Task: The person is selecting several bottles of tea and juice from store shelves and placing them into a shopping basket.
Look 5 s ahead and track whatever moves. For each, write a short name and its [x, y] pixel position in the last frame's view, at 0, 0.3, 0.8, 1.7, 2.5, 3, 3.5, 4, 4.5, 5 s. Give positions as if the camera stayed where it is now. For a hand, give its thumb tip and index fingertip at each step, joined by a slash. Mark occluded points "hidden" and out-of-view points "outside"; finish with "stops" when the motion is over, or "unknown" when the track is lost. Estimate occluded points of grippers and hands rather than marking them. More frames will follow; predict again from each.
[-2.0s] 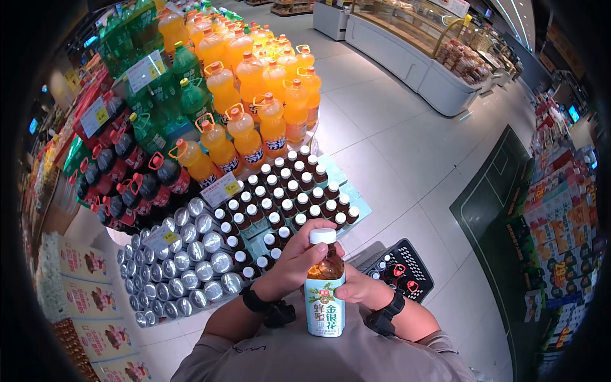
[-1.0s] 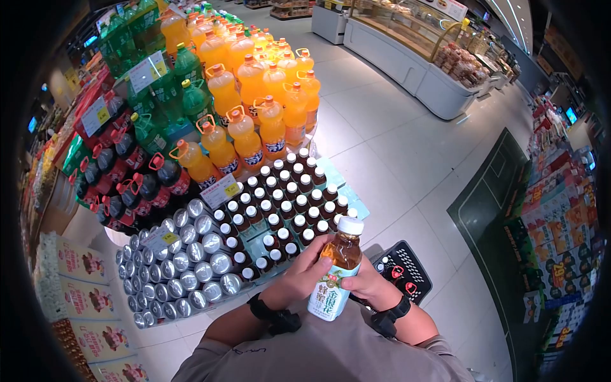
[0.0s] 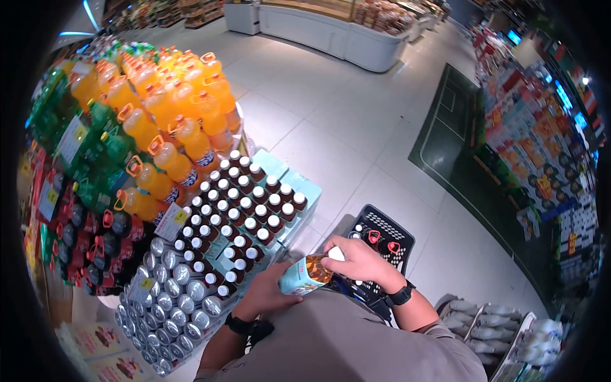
tea bottle with light blue label: [309, 273] [332, 268] [400, 236] [380, 235] [383, 240] stops
black wheeled shopping basket with blue handle: [376, 250] [376, 250] [376, 250] [376, 250] [376, 250] [376, 250] [371, 274] [366, 288] [360, 307] [362, 293]
left hand: [300, 298]/[294, 266] [314, 281]/[309, 261] [320, 298]/[307, 292] [337, 308]/[327, 308] [328, 308]/[320, 307] [276, 341]/[272, 339] [255, 364]/[255, 363] [254, 375]/[256, 375] [239, 324]/[234, 315] [236, 296]/[229, 287]
right hand: [323, 259]/[329, 251] [363, 250]/[371, 244] [412, 225]/[419, 225] [388, 222]/[394, 220] [394, 244]/[393, 244] [385, 290]/[385, 289] [362, 322]/[368, 311] [365, 329]/[369, 308] [350, 349]/[350, 346] [360, 324]/[368, 316]

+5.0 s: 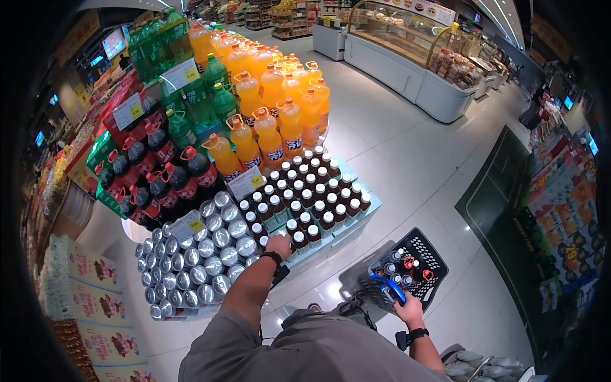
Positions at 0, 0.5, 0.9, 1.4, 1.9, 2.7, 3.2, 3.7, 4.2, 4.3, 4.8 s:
tea bottle with light blue label: [287, 243] [299, 258] [334, 297] [315, 309] [316, 310] [319, 308] [317, 308] [318, 319] [320, 324] stops
left hand: [290, 249]/[287, 239] [299, 263]/[295, 253] [313, 279]/[312, 269] [289, 276]/[302, 265] [287, 281]/[303, 271] unknown
right hand: [396, 301]/[403, 297] [394, 303]/[403, 291] [333, 317]/[317, 286] [322, 328]/[284, 316] [323, 330]/[284, 320] [328, 326]/[288, 314] [326, 324]/[285, 314] [319, 340]/[289, 317] [319, 350]/[295, 316] [320, 351]/[296, 320] [300, 339]/[293, 304]

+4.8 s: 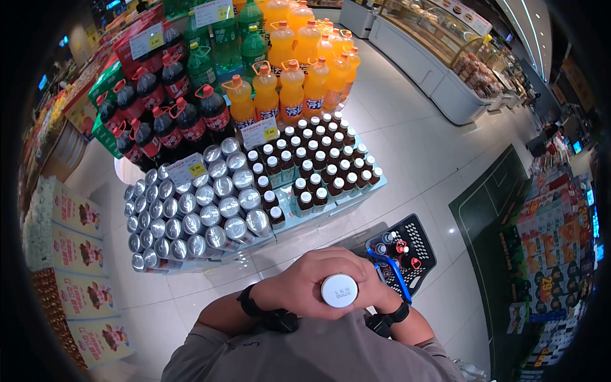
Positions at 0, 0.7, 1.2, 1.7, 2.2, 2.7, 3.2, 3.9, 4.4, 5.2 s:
tea bottle with light blue label: [339, 291] [345, 290] [345, 276] [355, 241] [440, 228] [425, 256] [421, 252] [395, 266] [397, 263] [392, 266]
left hand: [350, 305]/[361, 277] [362, 299]/[372, 275] [372, 279]/[377, 263] [385, 255]/[385, 237] [411, 229]/[417, 210] [400, 241]/[388, 231] [376, 260]/[362, 256] [403, 254]/[391, 249] [422, 244]/[410, 242] [419, 248]/[405, 248]
right hand: [328, 304]/[325, 261] [335, 299]/[334, 257] [351, 290]/[341, 248] [386, 240]/[385, 232] [465, 226]/[470, 226] [437, 247]/[441, 251] [431, 242]/[435, 245] [409, 260]/[413, 263] [409, 256]/[413, 260] [402, 258]/[407, 262]

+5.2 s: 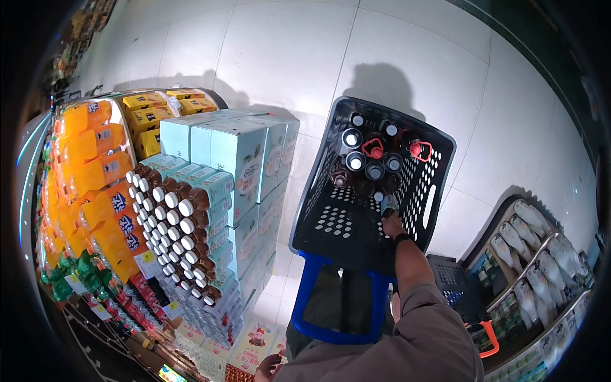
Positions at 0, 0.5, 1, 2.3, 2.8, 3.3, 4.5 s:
black wheeled shopping basket with blue handle: [372, 185] [372, 185] [372, 185] [382, 206] [389, 167] [402, 127] [341, 31]
left hand: [282, 365]/[278, 355] [277, 358]/[273, 348] [277, 351]/[280, 347] [299, 346]/[301, 343] [282, 334]/[284, 328] [386, 341]/[385, 331] [350, 54]/[352, 59]
right hand: [382, 217]/[400, 206] [388, 237]/[394, 226] [341, 332]/[346, 320] [325, 365]/[332, 360] [346, 356]/[356, 349] [399, 346]/[408, 336] [396, 32]/[402, 16]

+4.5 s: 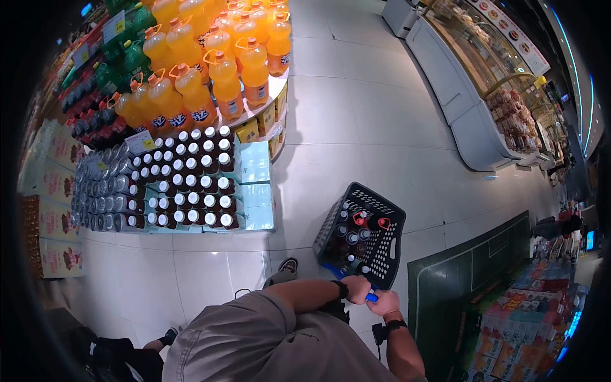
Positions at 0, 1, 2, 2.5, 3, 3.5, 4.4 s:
black wheeled shopping basket with blue handle: [361, 237] [370, 181] [359, 131] [356, 117] [355, 98] [356, 83] [353, 64]
left hand: [360, 296]/[358, 293] [420, 220]/[413, 217] [396, 128]/[390, 128] [389, 102]/[385, 102] [388, 76]/[382, 76] [386, 56]/[380, 56] [372, 32]/[368, 33]
right hand: [369, 298]/[374, 297] [421, 219]/[424, 216] [399, 131]/[401, 132] [393, 108]/[395, 109] [393, 78]/[394, 80] [390, 58]/[390, 61] [376, 37]/[377, 39]

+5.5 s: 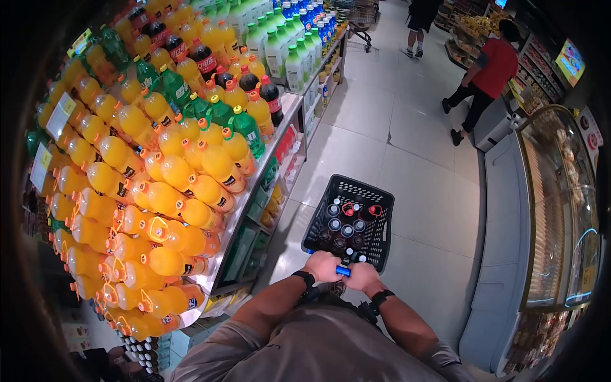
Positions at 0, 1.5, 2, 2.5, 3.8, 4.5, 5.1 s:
black wheeled shopping basket with blue handle: [348, 224] [358, 124] [358, 108] [369, 101] [365, 78] [346, 67] [345, 65]
left hand: [340, 273]/[333, 267] [369, 156]/[364, 156] [372, 135]/[368, 135] [383, 121]/[377, 120] [375, 99]/[368, 95] [359, 82]/[357, 82] [340, 82]/[337, 83]
right hand: [346, 276]/[350, 272] [377, 158]/[379, 160] [380, 137]/[382, 138] [389, 126]/[391, 128] [379, 101]/[381, 104] [365, 87]/[366, 89] [359, 83]/[363, 90]

